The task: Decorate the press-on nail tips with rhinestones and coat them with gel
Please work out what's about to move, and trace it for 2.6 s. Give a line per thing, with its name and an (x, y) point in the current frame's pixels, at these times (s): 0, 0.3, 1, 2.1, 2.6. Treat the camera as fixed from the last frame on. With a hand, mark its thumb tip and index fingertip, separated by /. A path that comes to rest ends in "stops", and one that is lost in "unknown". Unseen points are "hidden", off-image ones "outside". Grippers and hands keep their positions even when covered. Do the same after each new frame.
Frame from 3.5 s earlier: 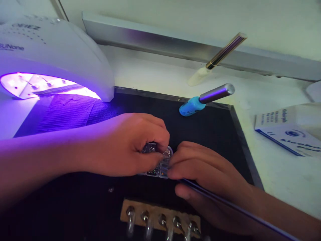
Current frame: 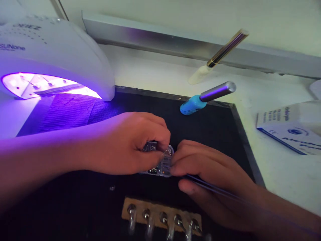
blue rhinestone picker tool: (241, 202) (259, 206) hidden hidden hidden
cardboard strip holding five nail tips: (162, 216) (162, 216) (162, 216) (154, 216) (138, 213)
left hand: (156, 153)/(157, 162) (158, 153)/(159, 162) (151, 183)/(156, 178) (123, 217)/(153, 199) (110, 221)/(131, 198)
right hand: (178, 184)/(170, 178) (185, 187)/(176, 181) unknown

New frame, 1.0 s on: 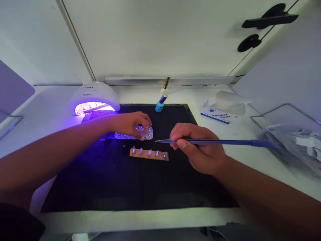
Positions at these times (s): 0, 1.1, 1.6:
blue rhinestone picker tool: (213, 142) (208, 144) (202, 146)
cardboard strip holding five nail tips: (149, 154) (148, 156) (140, 155)
left hand: (144, 139)/(146, 137) (133, 156)/(146, 146) (127, 158)/(135, 147)
right hand: (176, 140)/(172, 144) (179, 145)/(178, 150) (175, 145)/(174, 149)

